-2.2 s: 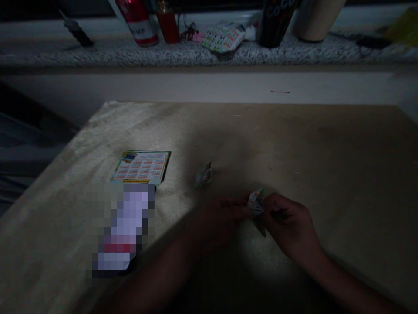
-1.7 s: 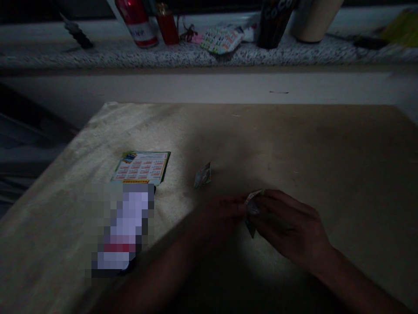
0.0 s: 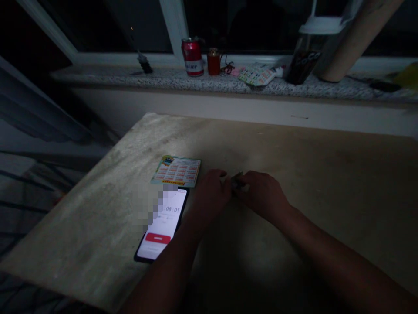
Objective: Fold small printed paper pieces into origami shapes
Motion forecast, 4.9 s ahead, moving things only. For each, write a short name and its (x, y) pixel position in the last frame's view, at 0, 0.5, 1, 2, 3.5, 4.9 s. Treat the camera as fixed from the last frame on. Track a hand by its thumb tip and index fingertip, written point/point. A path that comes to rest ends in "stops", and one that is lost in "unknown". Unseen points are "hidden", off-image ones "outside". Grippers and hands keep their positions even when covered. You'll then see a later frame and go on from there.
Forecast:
small folded paper origami piece: (237, 182) (237, 181) (232, 181) (231, 173) stops
green printed calendar flyer: (177, 171) (177, 171) (177, 171) (177, 169) (297, 202) (295, 238)
left hand: (227, 178)/(225, 175) (230, 179)/(230, 182) (226, 184)/(231, 183) (198, 177)/(188, 171) (303, 216)/(295, 220) (283, 218)/(281, 219)
right hand: (234, 188)/(236, 187) (235, 186)/(237, 186) (234, 181)/(234, 182) (250, 185)/(248, 183) (306, 222)/(291, 203) (307, 228)/(308, 235)

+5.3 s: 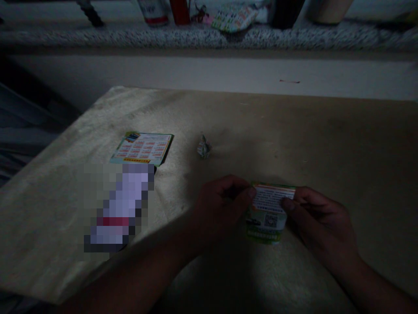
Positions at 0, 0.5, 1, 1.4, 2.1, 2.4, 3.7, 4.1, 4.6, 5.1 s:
green printed calendar flyer: (269, 212) (270, 213) (269, 214) (270, 217) (267, 215) (268, 222) (264, 218) (266, 221) (266, 217) (262, 209)
left hand: (256, 192)/(253, 197) (255, 193)/(254, 198) (255, 194)/(255, 200) (253, 196)/(254, 202) (253, 194)/(254, 201) (252, 193)/(253, 202) (248, 188)/(247, 193) (250, 191)/(250, 197) (249, 189)/(249, 194) (246, 183)/(243, 187)
right hand: (283, 201)/(288, 212) (282, 200)/(285, 210) (282, 200)/(281, 205) (284, 201)/(281, 205) (288, 199)/(285, 202) (286, 201)/(283, 204) (293, 194)/(289, 210) (276, 201)/(278, 219) (275, 202)/(279, 225) (288, 200)/(276, 196)

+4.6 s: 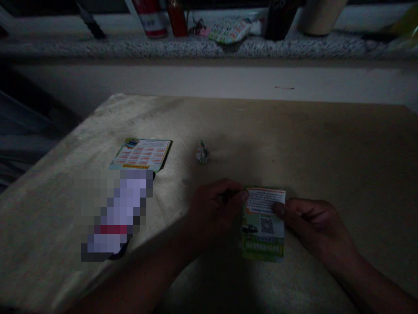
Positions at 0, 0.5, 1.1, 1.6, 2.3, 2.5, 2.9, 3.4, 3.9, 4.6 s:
green printed calendar flyer: (264, 222) (260, 214) (278, 200) (264, 200) (262, 203) (265, 214) (271, 226) (261, 219) (251, 217) (248, 218)
left hand: (246, 194)/(247, 199) (243, 188)/(241, 192) (243, 195)/(244, 200) (260, 207)/(253, 198) (249, 190)/(245, 192) (255, 199)/(250, 201) (267, 214)/(261, 217) (256, 204)/(251, 210) (247, 195)/(245, 202) (238, 195)/(236, 200)
right hand: (272, 207)/(277, 230) (285, 205)/(273, 200) (278, 211)/(274, 208) (268, 216)/(264, 215) (267, 219)/(261, 214) (272, 217)/(267, 203) (273, 213)/(275, 199) (282, 203)/(289, 192) (277, 192)/(280, 190) (257, 205)/(253, 200)

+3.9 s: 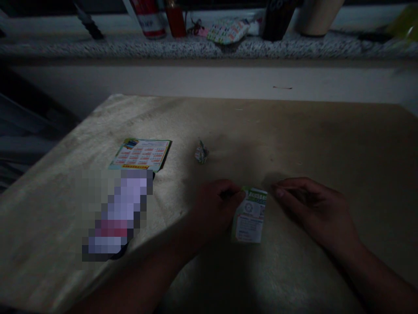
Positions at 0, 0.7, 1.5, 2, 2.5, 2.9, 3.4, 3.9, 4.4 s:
green printed calendar flyer: (250, 215) (247, 216) (247, 216) (247, 216) (248, 216) (248, 203) (265, 198) (264, 197) (260, 197)
left hand: (246, 194)/(244, 200) (237, 194)/(235, 199) (238, 194)/(234, 199) (237, 194)/(234, 199) (237, 194)/(234, 199) (240, 186)/(236, 191) (253, 201)/(252, 194) (253, 209)/(250, 192) (261, 205)/(256, 208)
right hand: (275, 191)/(279, 189) (255, 203)/(252, 199) (262, 199)/(261, 200) (260, 202)/(259, 201) (261, 218)/(260, 201) (261, 214)/(263, 183) (275, 205)/(278, 207) (285, 200)/(283, 198) (268, 212)/(270, 211)

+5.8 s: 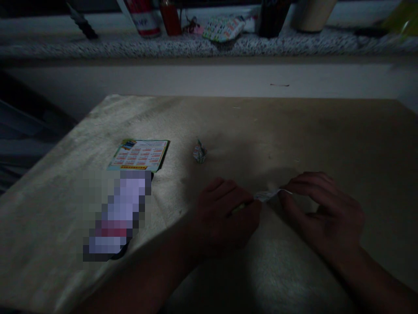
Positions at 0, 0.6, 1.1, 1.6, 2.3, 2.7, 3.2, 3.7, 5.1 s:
green printed calendar flyer: (268, 194) (265, 188) (263, 186) (266, 206) (258, 187) (260, 196) (257, 195) (262, 199) (259, 198)
left hand: (255, 208)/(259, 213) (248, 198)/(250, 198) (240, 199)/(249, 200) (255, 214)/(254, 176) (248, 201)/(243, 182) (257, 205)/(254, 208) (242, 195)/(240, 201) (250, 203)/(256, 201) (255, 199)/(260, 198)
right hand: (281, 193)/(285, 195) (282, 194)/(281, 188) (281, 195)/(278, 198) (282, 209)/(279, 210) (278, 199)/(278, 199) (267, 206)/(270, 207) (270, 202)/(274, 210) (274, 199)/(280, 204) (274, 198)/(285, 168)

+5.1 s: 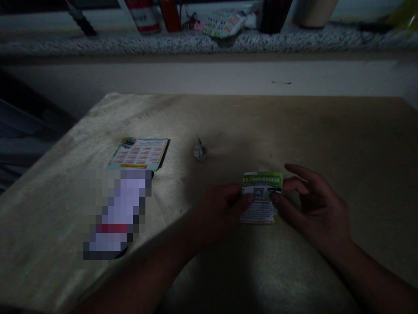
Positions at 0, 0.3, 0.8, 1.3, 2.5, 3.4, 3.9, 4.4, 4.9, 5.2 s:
green printed calendar flyer: (261, 197) (263, 201) (257, 192) (266, 206) (264, 187) (278, 196) (279, 200) (281, 204) (265, 195) (271, 206)
left hand: (257, 198)/(261, 197) (256, 197)/(262, 196) (245, 187)/(249, 187) (254, 197)/(254, 191) (247, 188)/(246, 187) (259, 207)/(260, 203) (261, 203)/(258, 202) (265, 209)/(257, 209) (253, 193)/(247, 201) (256, 195)/(249, 198)
right hand: (276, 197)/(287, 167) (278, 197)/(292, 165) (282, 192)/(280, 176) (271, 215)/(268, 204) (302, 214)/(294, 180) (283, 207)/(283, 212) (282, 208)/(283, 215) (285, 207)/(284, 220) (269, 214)/(274, 195) (268, 210)/(265, 202)

